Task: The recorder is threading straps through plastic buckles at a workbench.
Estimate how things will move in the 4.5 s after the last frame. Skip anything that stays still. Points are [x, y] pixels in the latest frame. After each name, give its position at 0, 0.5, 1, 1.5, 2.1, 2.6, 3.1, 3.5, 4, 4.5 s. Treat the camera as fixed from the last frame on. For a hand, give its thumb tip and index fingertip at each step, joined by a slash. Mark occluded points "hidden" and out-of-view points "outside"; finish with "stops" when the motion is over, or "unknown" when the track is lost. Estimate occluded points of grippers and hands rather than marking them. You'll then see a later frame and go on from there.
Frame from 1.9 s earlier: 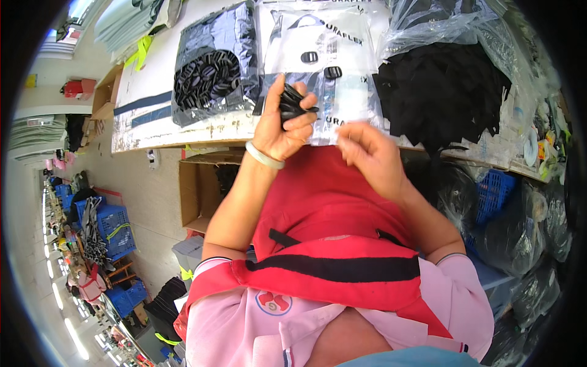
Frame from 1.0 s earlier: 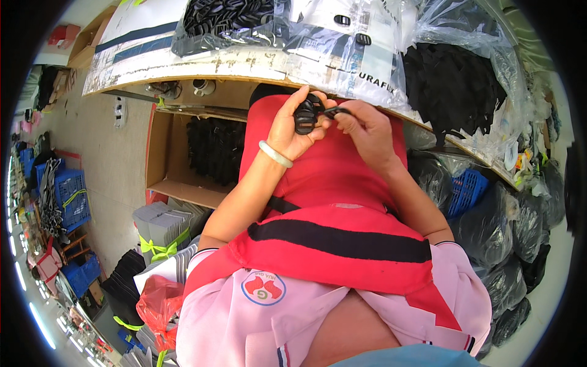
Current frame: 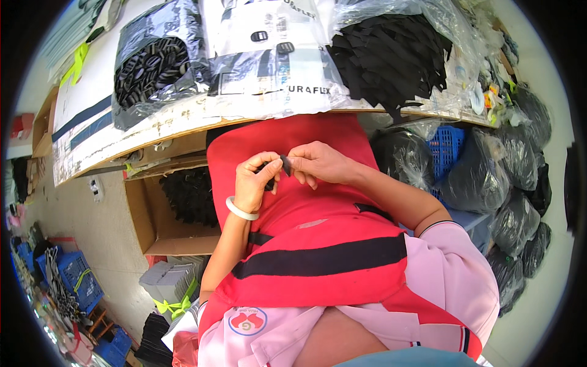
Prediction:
bunch of black plastic buckles: [269, 180] [284, 185] [274, 187] [280, 182] [273, 177] [276, 182] [282, 189] [270, 177] [254, 164] [257, 168]
black plastic buckle: [285, 164] [294, 174] [284, 160] [287, 158] [281, 151] [286, 155] [295, 165] [279, 147] [265, 139] [269, 144]
black webbing strap: hidden hidden hidden hidden hidden hidden hidden [366, 49] [300, 161] [298, 158]
left hand: [278, 163]/[281, 160] [299, 187]/[299, 178] [273, 162]/[290, 166] [282, 161]/[289, 163] [274, 153]/[282, 159] [280, 157]/[286, 162] [290, 167]/[296, 171] [277, 152]/[282, 159] [268, 151]/[268, 143] [270, 155]/[268, 148]
right hand: [288, 158]/[294, 175] [298, 185]/[301, 176] [293, 162]/[284, 158] [336, 110]/[333, 105] [371, 51]/[375, 44] [363, 51]/[361, 36] [368, 30]/[367, 26] [362, 38]/[356, 33] [284, 143]/[282, 149] [281, 135]/[276, 136]

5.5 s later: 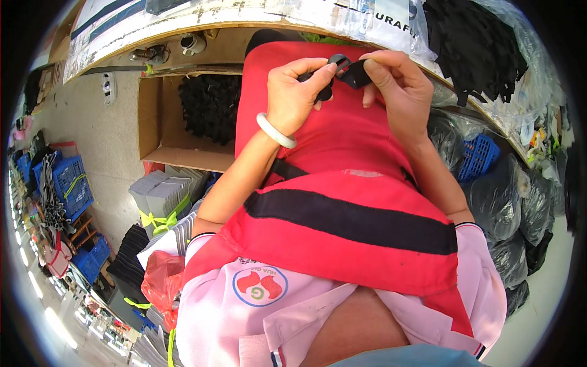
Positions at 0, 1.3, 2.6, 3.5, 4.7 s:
bunch of black plastic buckles: [320, 90] [308, 118] [304, 112] [312, 103] [308, 99]
black plastic buckle: [338, 65] [344, 124] hidden hidden hidden
black webbing strap: [356, 75] [341, 101] hidden hidden hidden
black plastic buckle: hidden hidden [311, 76] [326, 72] [326, 73]
black webbing strap: hidden hidden hidden outside [336, 81]
left hand: [333, 68]/[335, 65] [326, 124]/[339, 119] [311, 86]/[319, 80] [324, 76]/[329, 84] [320, 74]/[326, 73]
right hand: [367, 68]/[364, 60] [347, 86]/[345, 89] [327, 87]/[318, 83] [446, 9]/outside [348, 74]/[346, 66]

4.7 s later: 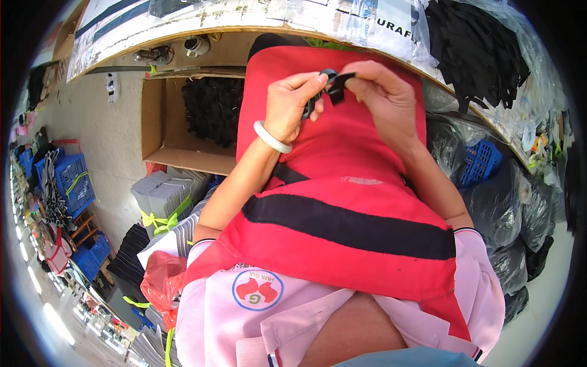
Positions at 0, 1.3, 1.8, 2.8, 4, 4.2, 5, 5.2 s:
bunch of black plastic buckles: [310, 105] [294, 122] [193, 146] [303, 116] [324, 106] [324, 106] [324, 106] [318, 94]
black plastic buckle: [328, 78] [332, 116] hidden hidden hidden hidden hidden hidden
black webbing strap: [338, 87] [328, 123] hidden hidden hidden hidden hidden hidden
black plastic buckle: hidden hidden hidden [315, 96] [349, 88] [348, 91] [350, 79] [350, 85]
black webbing strap: hidden hidden hidden hidden [365, 120] [354, 110] [362, 93] [357, 105]
left hand: [323, 80]/[328, 78] [324, 120]/[331, 113] [201, 119]/[204, 105] [310, 92]/[320, 92] [342, 101]/[345, 90] [341, 98]/[345, 88] [344, 84]/[347, 82] [343, 89]/[345, 85]
right hand: [350, 81]/[348, 72] [339, 97]/[335, 102] [305, 112]/[303, 108] [400, 103]/[400, 95] [364, 91]/[358, 99] [363, 85]/[356, 88] [374, 91]/[368, 83] [362, 96]/[365, 101]

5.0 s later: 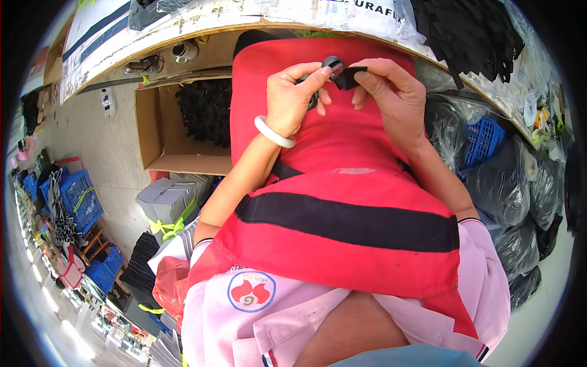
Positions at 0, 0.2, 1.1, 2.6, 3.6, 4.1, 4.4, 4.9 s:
bunch of black plastic buckles: [310, 97] [302, 86] hidden [305, 100] [294, 90] [293, 95] [304, 103] [290, 92]
black plastic buckle: [333, 66] [334, 72] [340, 112] hidden hidden hidden hidden hidden
black webbing strap: [347, 79] [343, 92] [337, 101] hidden hidden hidden hidden hidden
black plastic buckle: hidden hidden hidden [316, 89] [318, 70] [320, 77] stops
black webbing strap: hidden hidden hidden [379, 46] [353, 111] [346, 103] [336, 95] [326, 93]
left hand: [327, 72]/[331, 70] [328, 78]/[329, 73] [327, 116]/[334, 108] [309, 77]/[322, 78] [319, 83]/[319, 77] [312, 85]/[312, 74] [309, 76]/[319, 78] [314, 83]/[316, 72]
right hand: [357, 75]/[351, 67] [347, 82]/[351, 87] [345, 79]/[338, 83] [394, 59]/[387, 40] [332, 78]/[328, 89] [332, 69]/[323, 71] [331, 75]/[326, 70] [328, 79]/[331, 87]

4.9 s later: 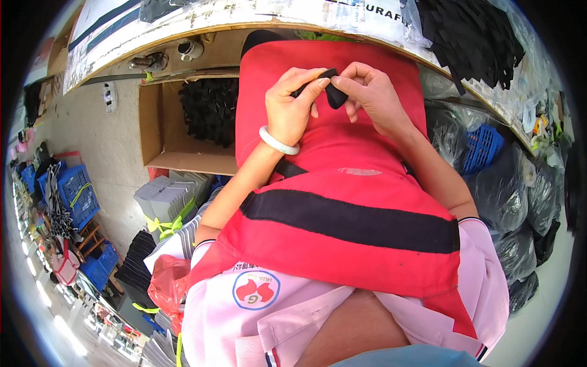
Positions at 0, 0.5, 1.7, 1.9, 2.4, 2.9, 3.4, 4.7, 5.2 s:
bunch of black plastic buckles: [299, 91] [295, 109] [275, 109] [296, 105] [297, 108] [309, 104] [312, 106] [292, 95] hidden
black plastic buckle: [327, 75] [332, 99] hidden hidden hidden hidden hidden hidden hidden
black plastic buckle: hidden hidden [277, 91] [301, 81] [305, 94] [318, 79] hidden [324, 79] [336, 106]
black webbing strap: hidden hidden hidden hidden hidden [356, 109] [345, 103] [328, 93] [332, 104]
left hand: [324, 82]/[325, 73] [322, 103]/[330, 96] [283, 93]/[291, 84] [303, 86]/[307, 81] [300, 86]/[310, 86] [313, 82]/[327, 72] [320, 80]/[330, 78] [320, 88]/[320, 74] [325, 112]/[331, 103]
right hand: [337, 79]/[340, 87] [338, 81]/[336, 83] [457, 34]/[450, 17] [458, 27]/[456, 18] [451, 34]/[451, 26] [343, 87]/[340, 98] [337, 77]/[328, 83] [336, 80]/[335, 86] [339, 79]/[337, 81]

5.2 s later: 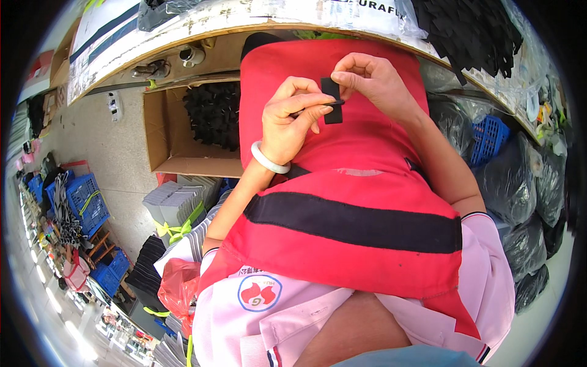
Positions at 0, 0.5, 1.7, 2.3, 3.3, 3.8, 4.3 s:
black webbing strap: [332, 101] [217, 127] hidden hidden hidden hidden hidden
black plastic buckle: hidden hidden [316, 72] [322, 83] [332, 97] [262, 132] hidden
black webbing strap: hidden hidden [356, 112] [349, 108] [327, 95] [264, 117] hidden
left hand: [325, 109]/[331, 100] [196, 131]/[198, 122] [314, 81]/[324, 78] [312, 82]/[321, 79] [323, 105]/[328, 95] [257, 136]/[257, 125] outside
right hand: [337, 75]/[336, 78] [372, 63]/[370, 57] [331, 80]/[331, 93] [331, 74]/[326, 70] [335, 81]/[334, 82] [311, 106]/[308, 95] [320, 100]/[317, 99]

